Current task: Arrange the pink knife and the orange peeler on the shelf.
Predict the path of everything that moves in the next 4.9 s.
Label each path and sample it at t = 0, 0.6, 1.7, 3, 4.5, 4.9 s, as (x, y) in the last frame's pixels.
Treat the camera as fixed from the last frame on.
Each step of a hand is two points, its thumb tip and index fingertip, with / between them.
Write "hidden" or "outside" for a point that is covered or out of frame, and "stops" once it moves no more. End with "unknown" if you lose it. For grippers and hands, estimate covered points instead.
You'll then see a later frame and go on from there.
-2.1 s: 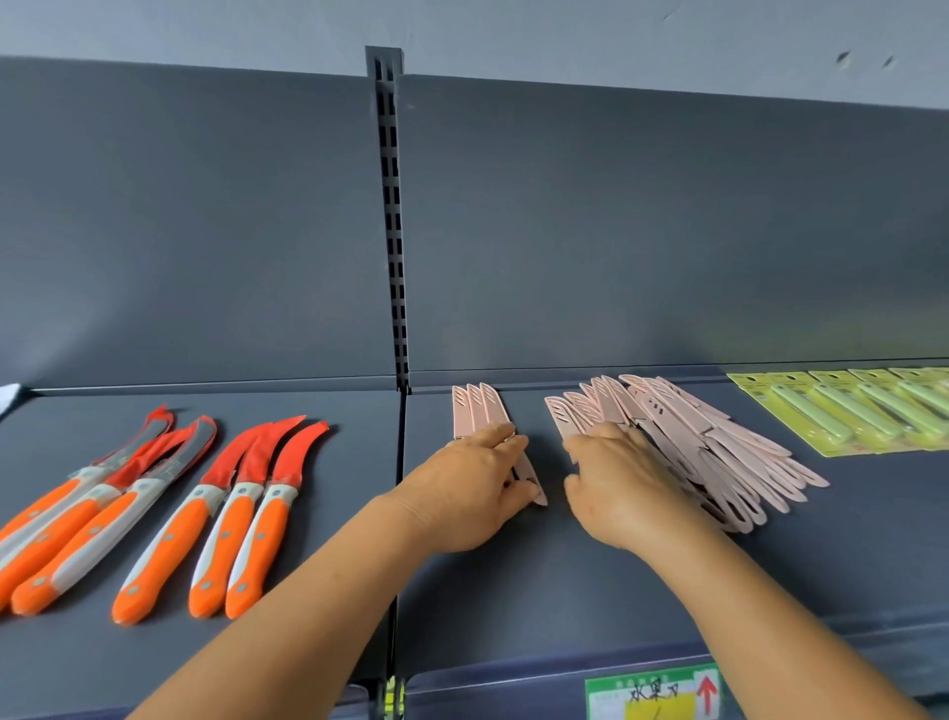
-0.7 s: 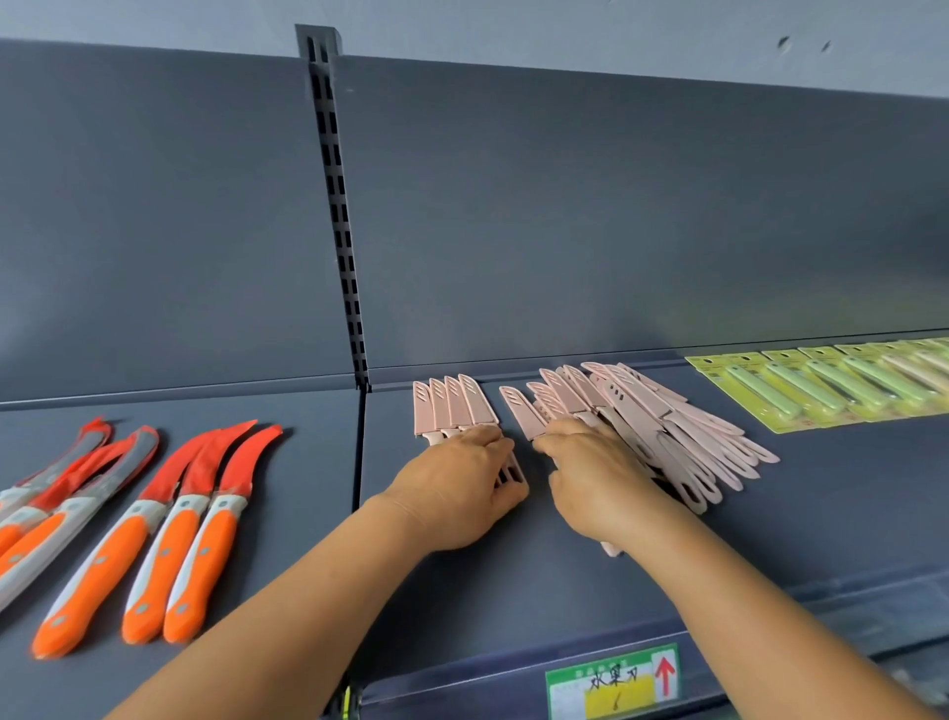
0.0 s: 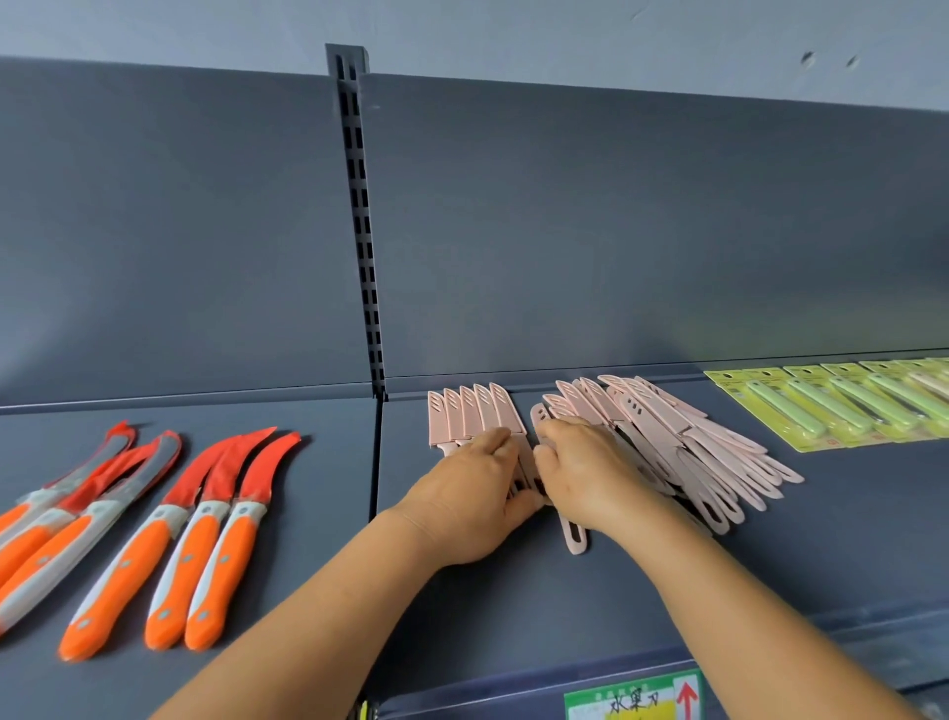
pink sheathed knife: (558, 478) (565, 467) (526, 437) stops
pink sheathed knife: hidden hidden hidden (564, 434) (541, 432) (541, 432)
left hand: (547, 489)/(528, 438) (547, 492)/(533, 465) (549, 494)/(543, 455) (574, 491)/(556, 450) (591, 484)/(574, 441) (612, 488)/(590, 454)
right hand: (545, 440)/(548, 459) (560, 478)/(566, 473) (564, 450)/(556, 455) (590, 458)/(565, 431) (604, 442)/(587, 438) (643, 456)/(621, 429)

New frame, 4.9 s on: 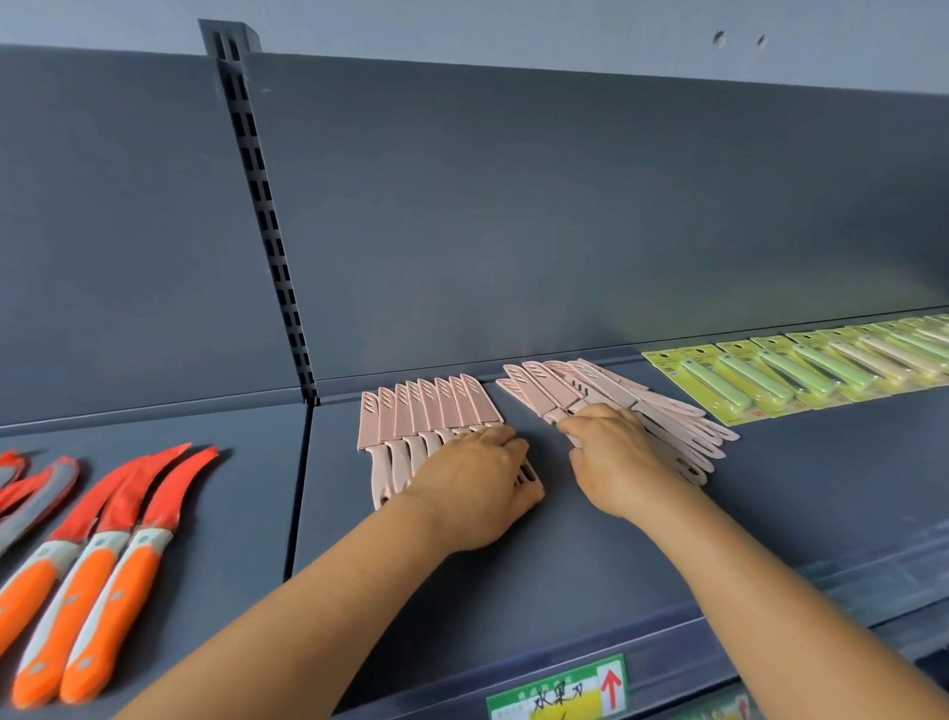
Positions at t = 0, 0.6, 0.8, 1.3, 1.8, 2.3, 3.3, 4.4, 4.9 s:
pink sheathed knife: (560, 423) (534, 417) (515, 420) (507, 421) stops
pink sheathed knife: hidden hidden hidden (566, 417) (568, 418) (560, 426) (517, 419) stops
pink sheathed knife: hidden hidden hidden hidden hidden hidden (561, 417) (530, 417) (530, 417)
pink sheathed knife: hidden hidden hidden hidden hidden hidden hidden (615, 425) (549, 413)
left hand: (544, 479)/(525, 445) (545, 472)/(527, 425) (545, 473)/(528, 433) (562, 472)/(546, 422) (554, 472)/(540, 427) (556, 472)/(542, 425) (567, 470)/(548, 433) (586, 468)/(566, 423) (586, 470)/(569, 432)
right hand: (578, 443)/(558, 417) (555, 438)/(543, 433) (534, 439)/(527, 448) (571, 440)/(556, 422) (580, 445)/(562, 427) (590, 444)/(564, 422) (583, 438)/(571, 429) (632, 447)/(609, 418) (567, 410)/(539, 387)

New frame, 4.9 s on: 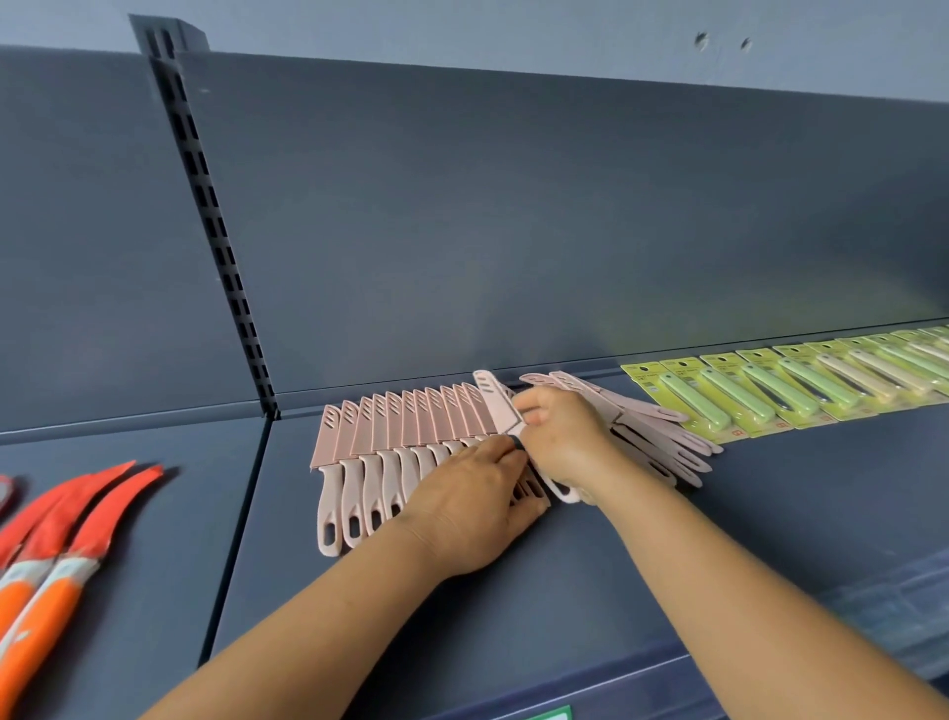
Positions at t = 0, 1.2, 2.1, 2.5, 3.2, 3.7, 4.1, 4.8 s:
pink sheathed knife: hidden hidden (601, 439) (589, 431) (541, 429) stops
pink sheathed knife: hidden hidden hidden hidden hidden (624, 429) (606, 441) (580, 417)
left hand: (549, 495)/(536, 453) (557, 492)/(541, 458) (583, 484)/(557, 452) (582, 484)/(555, 455) (581, 484)/(563, 440) (602, 486)/(573, 448) stops
right hand: (533, 430)/(507, 404) (569, 432)/(543, 422) (610, 456)/(591, 434) (604, 439)/(590, 414) (563, 429)/(550, 428) (626, 433)/(609, 409) (610, 429)/(598, 431) (603, 431)/(587, 428)

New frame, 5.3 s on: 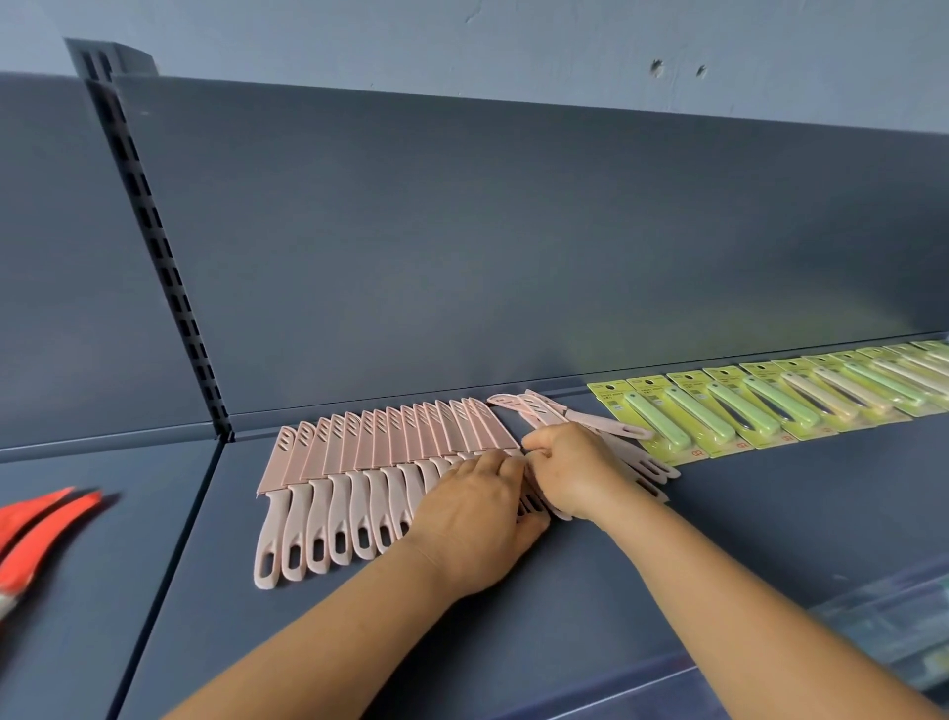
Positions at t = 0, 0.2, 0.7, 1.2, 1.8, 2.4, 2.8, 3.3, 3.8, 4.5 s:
pink sheathed knife: hidden hidden (575, 452) (571, 437) (536, 434) (531, 444) stops
pink sheathed knife: hidden hidden hidden hidden hidden hidden (562, 443) (562, 438) (573, 432) (540, 442)
left hand: (552, 501)/(532, 448) (571, 500)/(556, 439) (570, 499)/(549, 467) (570, 501)/(547, 474) (568, 504)/(545, 471) (567, 500)/(551, 458) (577, 502)/(566, 450) (572, 504)/(559, 475) (579, 510)/(561, 471) (582, 502)/(560, 468)
right hand: (544, 452)/(529, 466) (578, 442)/(563, 422) (588, 458)/(574, 449) (586, 457)/(574, 449) (561, 439)/(541, 421) (572, 440)/(550, 435) (588, 454)/(558, 439) (576, 441)/(559, 440) (587, 436)/(587, 453) (560, 421)/(556, 447)

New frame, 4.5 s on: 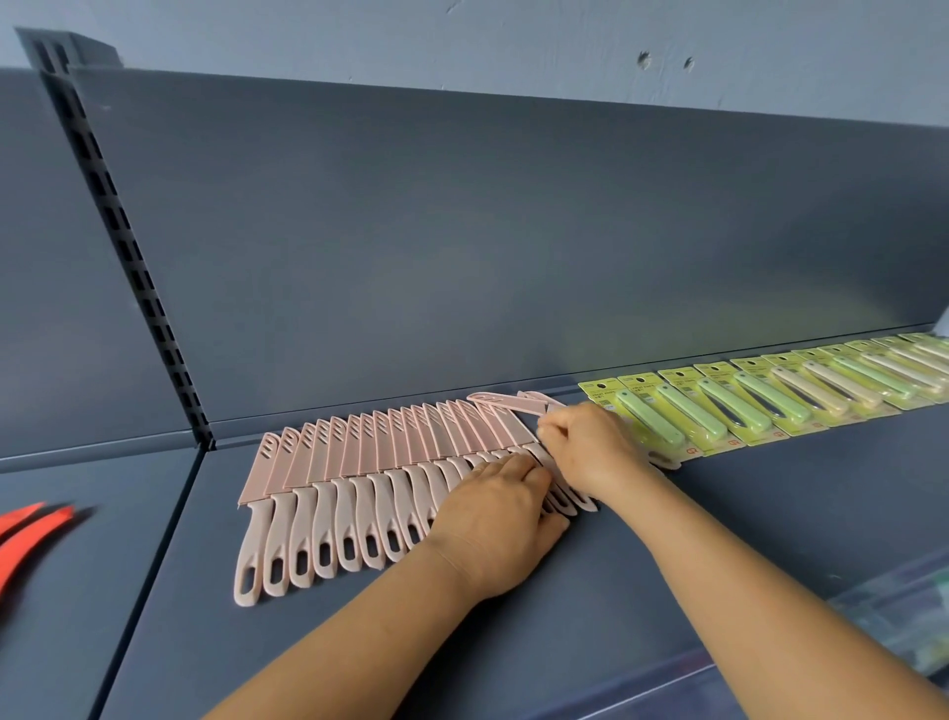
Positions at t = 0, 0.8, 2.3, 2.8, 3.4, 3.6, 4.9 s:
pink sheathed knife: (552, 411) (554, 412) (581, 427) (564, 433) stops
left hand: (574, 506)/(551, 470) (582, 499)/(562, 470) (594, 494)/(585, 469) (595, 495)/(584, 468) (617, 490)/(597, 471) (618, 490)/(596, 471) (601, 498)/(588, 462)
right hand: (551, 422)/(546, 449) (564, 419)/(554, 409) (617, 432)/(606, 431) (601, 442)/(573, 437) (620, 444)/(590, 431) (611, 437)/(599, 434) (600, 449)/(585, 458)

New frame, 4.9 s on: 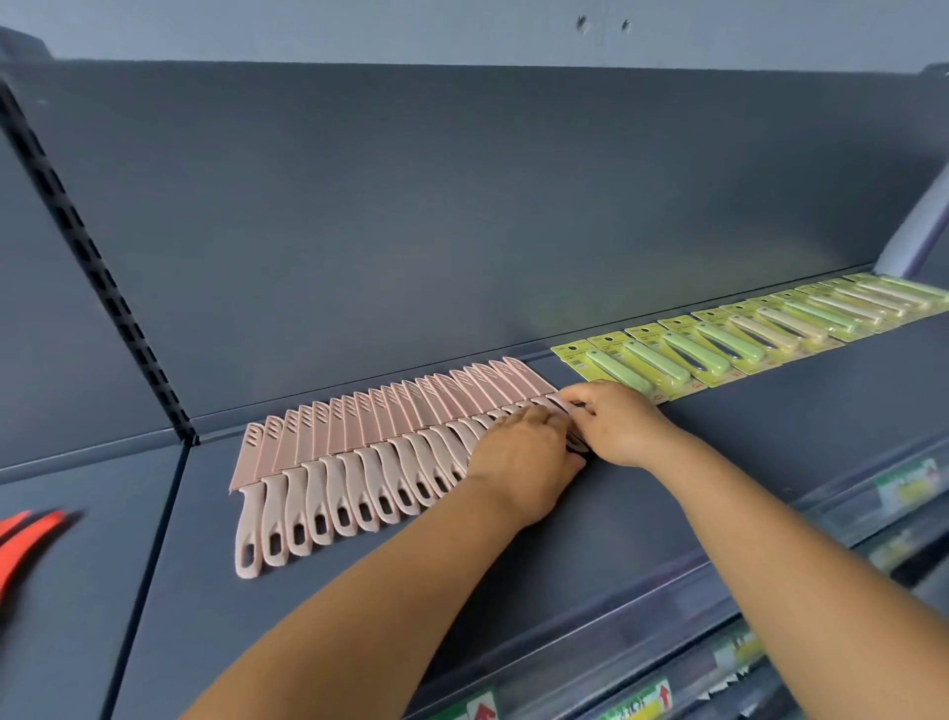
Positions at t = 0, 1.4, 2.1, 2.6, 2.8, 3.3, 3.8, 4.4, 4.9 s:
orange curved peeler knife: hidden outside (21, 594) (27, 598) (27, 598) (27, 598) (27, 598) (27, 598) (3, 600)
orange curved peeler knife: hidden outside (24, 622) stops
left hand: (577, 445)/(563, 416) outside outside outside outside outside outside outside outside
right hand: (574, 403)/(561, 414) outside outside outside outside outside outside outside outside

